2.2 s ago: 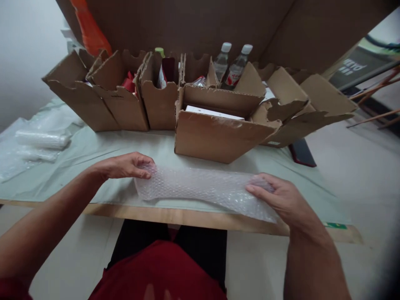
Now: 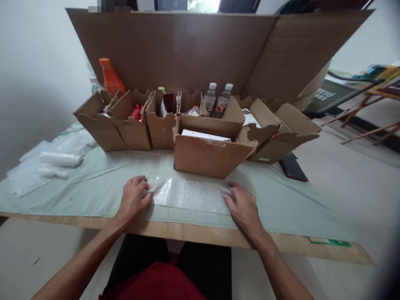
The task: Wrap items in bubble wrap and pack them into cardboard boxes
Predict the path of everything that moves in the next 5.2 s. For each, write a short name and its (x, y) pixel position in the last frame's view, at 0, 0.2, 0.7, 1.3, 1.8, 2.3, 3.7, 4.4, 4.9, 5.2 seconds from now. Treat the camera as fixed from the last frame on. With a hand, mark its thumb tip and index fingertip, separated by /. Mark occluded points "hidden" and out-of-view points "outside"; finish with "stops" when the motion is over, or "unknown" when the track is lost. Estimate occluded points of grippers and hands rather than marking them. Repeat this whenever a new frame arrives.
bubble wrap strip: (189, 194) (186, 203) (163, 202) (156, 185) (158, 190) (158, 190) (158, 197) (160, 218) (182, 221) (200, 222)
left hand: (148, 192)/(148, 192) (138, 178)/(138, 170) (141, 222)/(160, 204) (149, 205)/(144, 185) (148, 222)/(153, 215) (145, 214)/(148, 205) (134, 208)/(130, 195) (160, 215)/(158, 198) (180, 234)/(185, 206) (189, 226)/(196, 189)
right hand: (225, 192)/(226, 192) (220, 216)/(221, 203) (173, 234)/(170, 231) (175, 218)/(165, 209) (164, 215)/(159, 214) (165, 218)/(160, 213) (161, 207)/(160, 199) (169, 218)/(167, 215) (187, 220)/(187, 209) (214, 211)/(213, 206)

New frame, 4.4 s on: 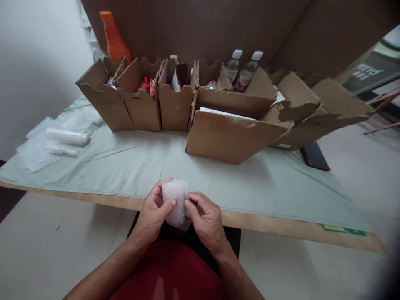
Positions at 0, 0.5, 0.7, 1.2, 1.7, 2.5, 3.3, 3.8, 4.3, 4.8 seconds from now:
bubble wrap strip: (176, 201) (197, 205) (220, 207) (347, 97) (273, 119) (296, 167) stops
cardboard box with white carton: (233, 129) (233, 129) (233, 129) hidden hidden (229, 132) (200, 182) (264, 163) (274, 141) (268, 127)
left hand: (176, 198)/(172, 181) (196, 217)/(200, 190) (210, 211)/(219, 174) unknown
right hand: (186, 202)/(183, 199) (204, 204)/(203, 194) (238, 198)/(237, 192) (372, 92)/(376, 94) (272, 116)/(271, 112) (258, 145)/(261, 130) (237, 202)/(246, 170) (261, 193)/(272, 186) (246, 195)/(266, 179) (232, 187)/(249, 168)

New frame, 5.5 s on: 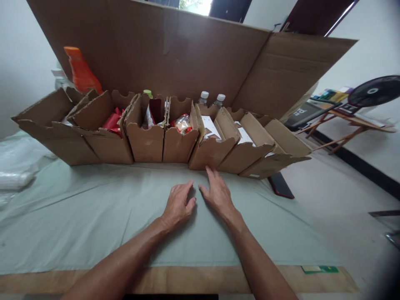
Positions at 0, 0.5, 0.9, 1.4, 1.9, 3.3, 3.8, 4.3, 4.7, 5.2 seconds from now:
cardboard box with white carton: (212, 140) (209, 117) stops
cardboard box with cracker bag: (181, 133) (181, 133) (180, 130) (213, 201) (216, 201) (197, 165) stops
bubble wrap strip: (15, 179) (15, 179) (15, 179) (15, 179) (15, 179) outside outside (132, 221) (125, 225) (192, 231)
left hand: (191, 199)/(195, 183) (191, 200)/(197, 189) (190, 196)/(195, 189) (150, 209)/(146, 192) (169, 216)/(161, 184) outside outside (142, 290)/(151, 276) (94, 275)/(99, 263) (112, 234)/(117, 232)
right hand: (202, 184)/(204, 168) (194, 170)/(191, 159) (181, 143)/(181, 139) (261, 245)/(254, 244) (232, 241)/(227, 235) unknown

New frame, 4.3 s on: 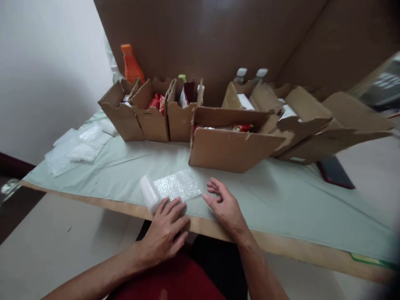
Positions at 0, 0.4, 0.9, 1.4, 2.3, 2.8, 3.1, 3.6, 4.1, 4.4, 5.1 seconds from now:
bubble wrap strip: (170, 188) (162, 191) (220, 204) (234, 208) (225, 210) (175, 195) (172, 202) (172, 178) (169, 178) (167, 180) (170, 185)
left hand: (184, 229)/(190, 221) (151, 211)/(155, 204) (160, 190)/(163, 190) (205, 204)/(210, 186) (176, 191)/(178, 189) (167, 146)/(169, 134) (155, 204)/(166, 195) (159, 191)/(159, 174) (158, 190)/(156, 173) (161, 209)/(166, 201) (158, 206)/(162, 200)
right hand: (204, 193)/(208, 179) (188, 185)/(190, 171) (269, 211)/(273, 201) (215, 203)/(211, 185) (275, 209)/(274, 210) (193, 233)/(194, 206) (185, 232)/(179, 230) (188, 194)/(195, 180) (184, 203)/(173, 197) (182, 204)/(172, 200) (177, 204)/(171, 201)

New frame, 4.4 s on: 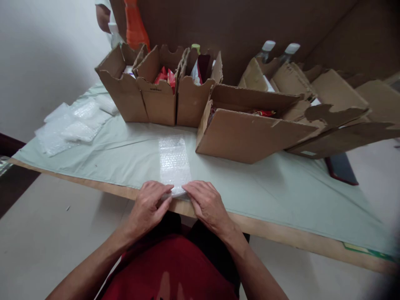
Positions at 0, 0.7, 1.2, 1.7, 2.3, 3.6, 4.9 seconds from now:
cardboard box with cracker bag: (256, 127) (256, 127) (256, 127) (256, 127) (256, 127) (263, 117) (246, 116)
bubble wrap strip: (174, 167) (177, 172) (175, 170) (175, 172) (182, 193) hidden hidden
left hand: (169, 196)/(174, 189) (166, 194)/(170, 187) (168, 181)/(169, 175) (166, 176)/(165, 167) (181, 188)/(181, 181) (221, 140)/(236, 137) (196, 140)/(175, 115)
right hand: (190, 192)/(180, 188) (185, 192)/(178, 188) (186, 189)/(181, 182) (184, 186)/(181, 175) (193, 196)/(196, 181) unknown

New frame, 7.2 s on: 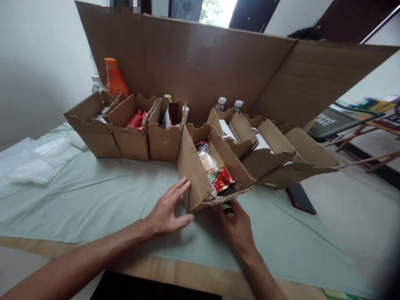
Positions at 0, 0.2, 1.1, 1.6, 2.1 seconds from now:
cardboard box with cracker bag: (211, 168) (215, 169) (200, 135) (194, 128) (194, 128)
cardboard box with maroon packet: (166, 131) (166, 131) (166, 131) (166, 131) (160, 135)
left hand: (189, 213)/(190, 182) (188, 214)/(191, 186) (192, 176)/(195, 164) (171, 252)/(187, 234) (149, 206)/(154, 196)
right hand: (213, 204)/(216, 201) (214, 205)/(216, 203) (205, 198)/(201, 195) (189, 167)/(187, 153) (168, 145)/(165, 149)

